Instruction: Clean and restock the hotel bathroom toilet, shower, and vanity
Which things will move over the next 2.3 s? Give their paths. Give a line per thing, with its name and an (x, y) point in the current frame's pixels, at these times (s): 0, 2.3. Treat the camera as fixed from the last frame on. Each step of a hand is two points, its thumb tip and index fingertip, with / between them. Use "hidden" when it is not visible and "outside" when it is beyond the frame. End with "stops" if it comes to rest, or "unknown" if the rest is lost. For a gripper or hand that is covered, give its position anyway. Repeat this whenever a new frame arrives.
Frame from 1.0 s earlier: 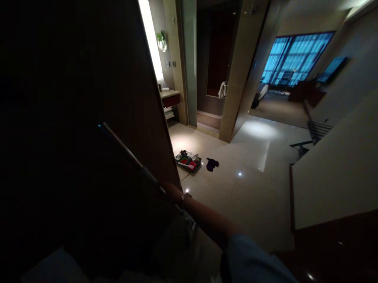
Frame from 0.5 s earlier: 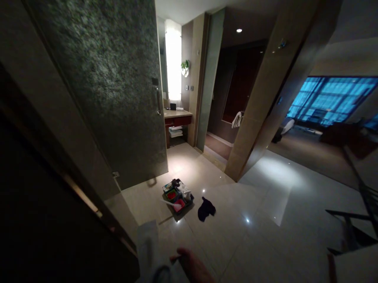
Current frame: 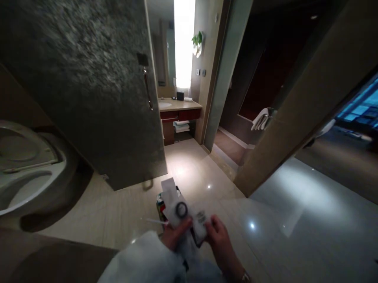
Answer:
right hand: (204, 226)/(204, 229) (210, 107)/(210, 110)

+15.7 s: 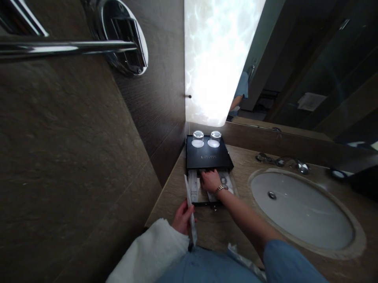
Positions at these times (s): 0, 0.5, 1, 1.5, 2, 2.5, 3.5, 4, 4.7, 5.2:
white amenity packets: (190, 211) (191, 210) (202, 192) (205, 179) (211, 171) (211, 171) (211, 171) hidden hidden hidden
white hand towel: (151, 253) (150, 257) (163, 238) (167, 230) (166, 228) (170, 226) hidden hidden outside outside
black amenity box drawer: (211, 190) (211, 190) (211, 190) (211, 190) (212, 187) (211, 185) (207, 178) (209, 168) stops
left hand: (197, 206)/(192, 199) (197, 206)/(188, 193) (204, 192)/(199, 182) (199, 196)/(200, 186) (200, 199)/(203, 194) (206, 201)/(211, 200) unknown
right hand: (203, 182)/(203, 178) (207, 178)/(208, 178) (214, 176)/(213, 177) (203, 196)/(205, 198) (213, 209)/(211, 210) (227, 181)/(222, 180) (209, 182)/(208, 186) unknown

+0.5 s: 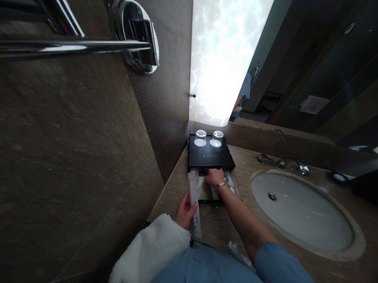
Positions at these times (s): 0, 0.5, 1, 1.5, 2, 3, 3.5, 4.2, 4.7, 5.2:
white amenity packets: (194, 204) (205, 188) (208, 176) (214, 168) (214, 168) (214, 168) hidden hidden hidden hidden
white hand towel: (152, 250) (164, 233) (169, 225) (169, 223) (173, 221) hidden hidden outside outside (333, 252)
black amenity box drawer: (213, 191) (213, 191) (213, 191) (213, 186) (212, 183) (208, 177) (211, 167) stops
left hand: (199, 203)/(190, 191) (205, 190)/(201, 180) (200, 193)/(201, 184) (202, 196)/(204, 192) (208, 198)/(213, 197) unknown
right hand: (208, 177)/(209, 177) (215, 175)/(214, 176) (205, 194)/(206, 196) (214, 207)/(212, 208) (229, 180)/(224, 179) (210, 180)/(210, 185) unknown

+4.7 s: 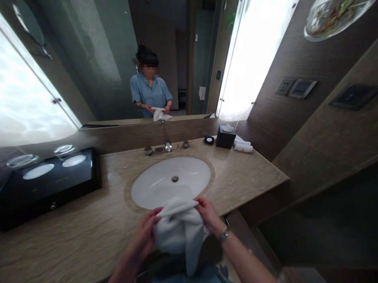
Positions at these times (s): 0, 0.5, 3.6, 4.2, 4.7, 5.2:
white hand towel: (179, 228) (183, 211) (195, 204) (195, 208) outside (214, 263)
left hand: (165, 218)/(167, 214) (168, 221)/(169, 206) (115, 239)/(110, 236) outside outside outside/(205, 281)
right hand: (190, 206)/(190, 209) (216, 195)/(212, 188) (248, 176)/(249, 177) (197, 207)/(201, 203) unknown

